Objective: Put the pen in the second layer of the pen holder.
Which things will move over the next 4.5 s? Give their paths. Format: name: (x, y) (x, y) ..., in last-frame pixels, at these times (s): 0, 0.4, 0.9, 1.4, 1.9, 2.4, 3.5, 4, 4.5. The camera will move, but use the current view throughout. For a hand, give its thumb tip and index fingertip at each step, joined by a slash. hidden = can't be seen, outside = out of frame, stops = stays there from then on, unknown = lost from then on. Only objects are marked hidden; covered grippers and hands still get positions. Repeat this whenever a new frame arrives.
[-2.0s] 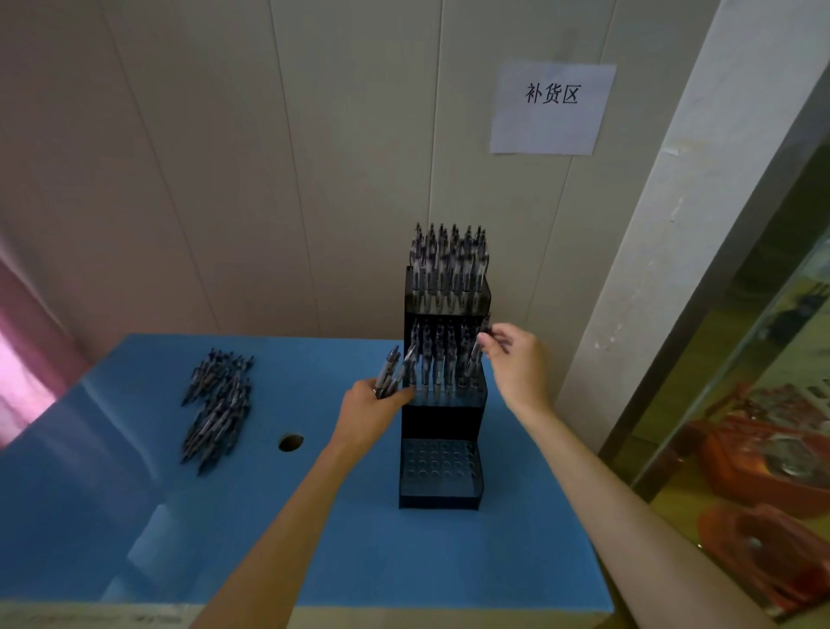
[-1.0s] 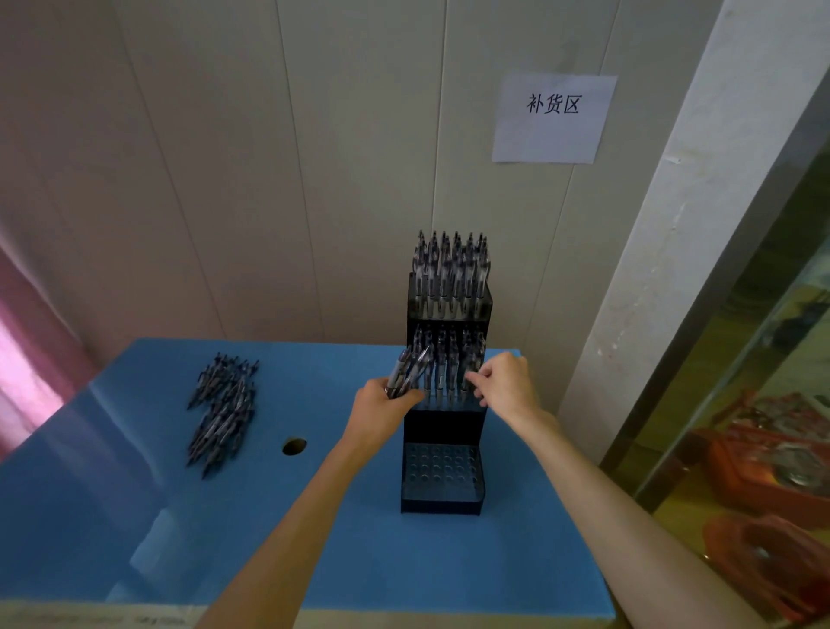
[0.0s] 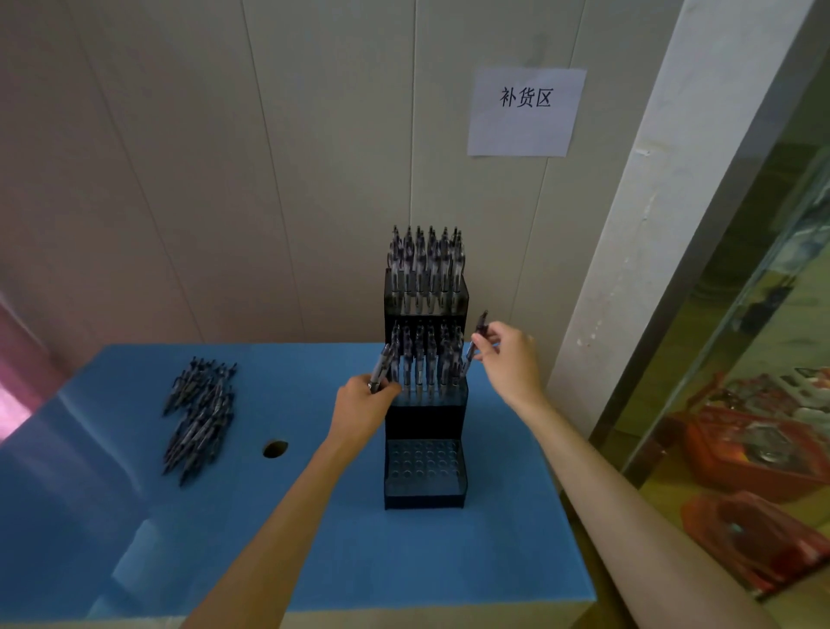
bunch of black pens: (383, 367) (380, 363) (392, 382) (382, 405) (341, 412) (349, 403) (372, 406) (370, 416) hidden
black gel pen: (475, 342) (458, 359) hidden hidden hidden hidden hidden hidden hidden
black gel pen: hidden hidden hidden (401, 400) (409, 417) (391, 422) hidden (393, 429) (393, 429)
black gel pen: hidden hidden hidden hidden hidden hidden hidden (402, 398) (411, 417)
left hand: (396, 387)/(380, 399) (393, 383)/(377, 395) (407, 401)/(392, 415) (405, 420)/(388, 443) (351, 432)/(326, 443) (355, 423)/(336, 432) (380, 425)/(359, 435) (380, 435)/(358, 440) (366, 431)/(347, 439)
right hand: (475, 337)/(481, 350) (455, 360)/(467, 373) (431, 382)/(430, 386) (402, 403)/(400, 402) (409, 405)/(417, 407) (393, 410)/(404, 423) (382, 419)/(379, 417) (422, 385)/(416, 385) (410, 404)/(414, 405)

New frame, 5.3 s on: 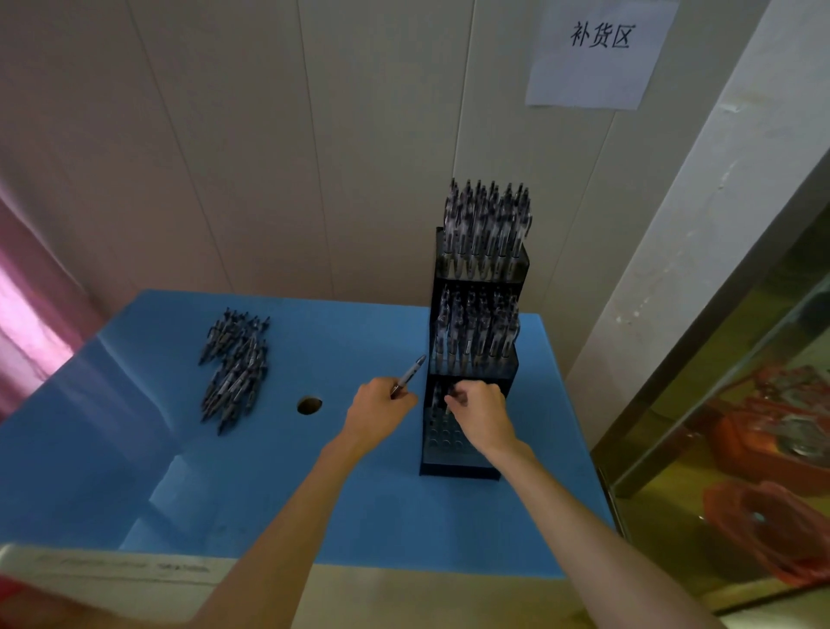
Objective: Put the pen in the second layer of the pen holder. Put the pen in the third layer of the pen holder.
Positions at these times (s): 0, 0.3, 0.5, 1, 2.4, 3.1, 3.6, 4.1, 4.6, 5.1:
black gel pen: (407, 376) (411, 387) (422, 388) (425, 404) (468, 393) (460, 404) (460, 404) (460, 404) (460, 404) hidden
left hand: (412, 398)/(389, 403) (413, 407)/(393, 410) (420, 414)/(408, 416) (408, 409)/(399, 409) (406, 404)/(407, 387) (415, 405)/(412, 385) (348, 431)/(342, 404) (157, 487)/(153, 452) (75, 483)/(86, 456) (131, 412)/(136, 409)
right hand: (448, 395)/(455, 410) (454, 404)/(451, 405) (438, 385)/(437, 379) (447, 409)/(454, 394) (459, 400)/(466, 409) (463, 416)/(469, 423) (373, 426)/(376, 418) (221, 465)/(236, 440) (173, 458)/(189, 441) (208, 409)/(215, 403)

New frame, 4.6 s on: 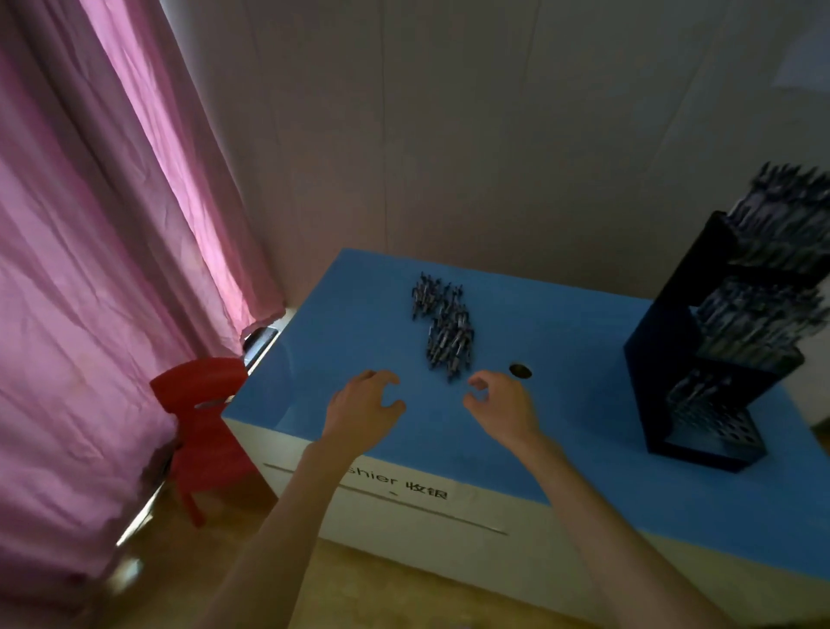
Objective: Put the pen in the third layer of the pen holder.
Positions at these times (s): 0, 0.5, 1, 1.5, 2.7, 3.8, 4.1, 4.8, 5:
bunch of black pens: hidden hidden hidden (423, 324) (429, 330) (439, 327) (444, 330) stops
left hand: (402, 398)/(397, 378) (400, 349)/(399, 348) (425, 329)/(415, 335) (425, 338)/(415, 340) (436, 341)/(423, 348) (453, 342)/(434, 345) (451, 345)/(434, 346) (455, 342)/(427, 341) (443, 349)/(427, 346)
right hand: (466, 392)/(469, 380) (461, 357)/(462, 353) (472, 348)/(471, 344) (479, 340)/(476, 337) (481, 348)/(480, 345) (486, 355)/(485, 351) (494, 360)/(492, 356) stops

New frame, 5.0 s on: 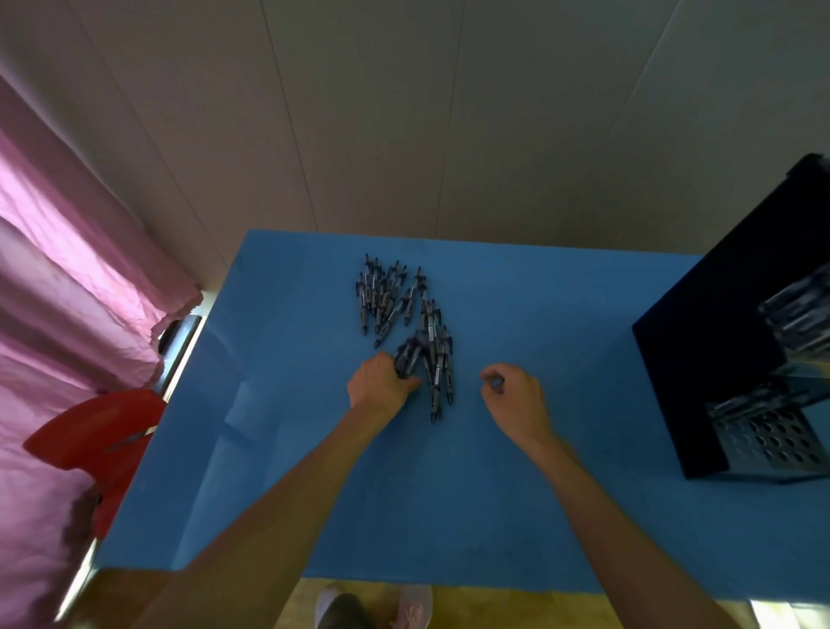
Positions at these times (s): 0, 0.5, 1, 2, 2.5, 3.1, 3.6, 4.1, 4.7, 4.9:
bunch of black pens: (407, 358) (352, 346) (325, 341) (365, 338) (544, 406) outside outside outside (769, 428) (764, 422)
left hand: (413, 377)/(391, 378) (358, 365)/(349, 370) (340, 340)/(327, 359) (376, 345)/(367, 372) (542, 442)/(531, 439) outside outside outside (758, 463)/(767, 477) (752, 453)/(760, 468)
right hand: (487, 384)/(483, 377) (441, 364)/(436, 356) (403, 361)/(396, 355) (440, 365)/(432, 361) (610, 456)/(604, 445) outside outside outside outside outside

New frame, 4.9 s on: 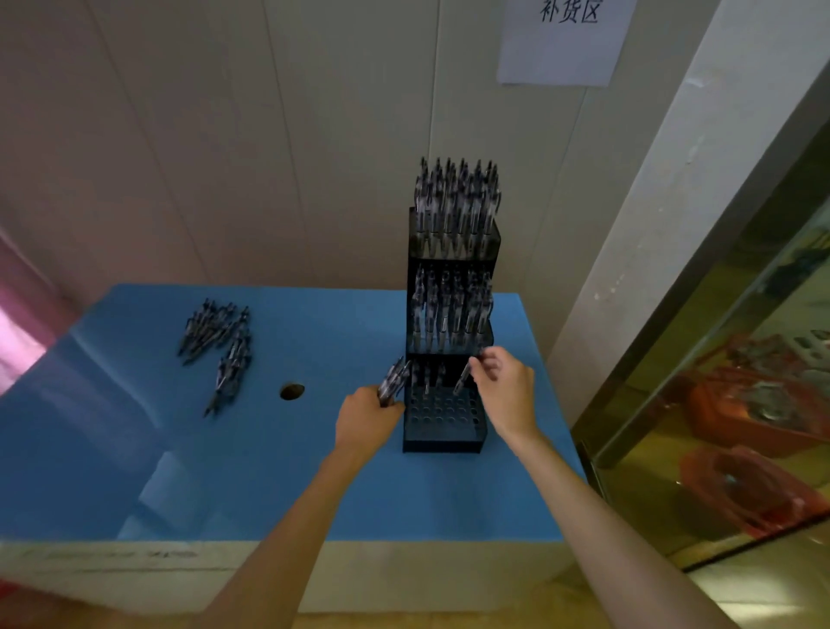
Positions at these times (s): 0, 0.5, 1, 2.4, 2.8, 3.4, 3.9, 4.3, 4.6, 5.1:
bunch of black pens: (393, 383) (399, 379) (415, 375) (395, 374) (394, 378) (413, 379) (425, 378) (398, 381) stops
black gel pen: (466, 374) (448, 376) hidden (452, 377) stops
black gel pen: hidden hidden hidden hidden hidden hidden (445, 368) (483, 360) (490, 367) (476, 385)
left hand: (395, 409)/(379, 412) (399, 406)/(381, 409) (418, 402)/(405, 405) (391, 394)/(380, 399) (389, 399)/(377, 402) (412, 399)/(395, 406) (428, 396)/(413, 408) (393, 399)/(378, 405) stops
right hand: (471, 360)/(475, 358) (452, 376)/(461, 390) (435, 373)/(429, 372) (470, 357)/(473, 363) (465, 369)/(477, 385) (444, 380)/(439, 375) (444, 371)/(438, 368) (490, 351)/(489, 357) (492, 360)/(498, 372) (473, 380)/(489, 396)

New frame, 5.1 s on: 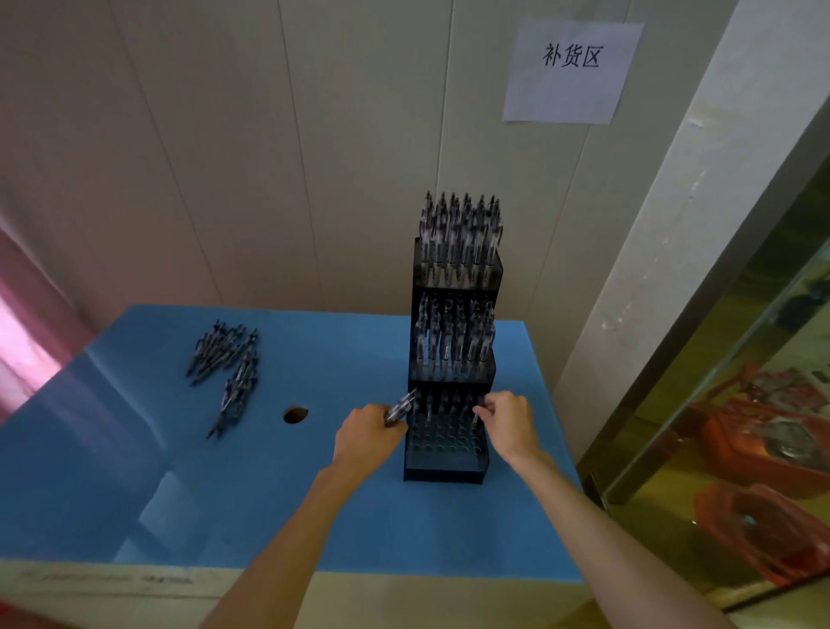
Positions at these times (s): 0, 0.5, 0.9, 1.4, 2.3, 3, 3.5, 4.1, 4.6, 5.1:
black gel pen: hidden hidden (401, 399) (429, 390) (417, 408) hidden hidden (416, 410) (416, 410) hidden
black gel pen: hidden hidden hidden (378, 409) (371, 394) (387, 400) (410, 399) (435, 399) (433, 415) hidden
left hand: (396, 425)/(381, 431) (408, 429)/(390, 434) (405, 426)/(378, 431) (381, 429)/(359, 434) (368, 411)/(350, 415) (385, 415)/(367, 421) (389, 417)/(374, 427) (381, 404)/(379, 392) (379, 409)/(377, 399) (360, 424)/(355, 408)
right hand: (476, 408)/(491, 425) (425, 406)/(418, 393) (396, 413)/(393, 403) (443, 380)/(445, 382) (415, 404)/(418, 412) (409, 401)/(409, 418) (440, 380)/(431, 387) (435, 389)/(441, 393) (431, 410)/(450, 431) (396, 422)/(397, 422)

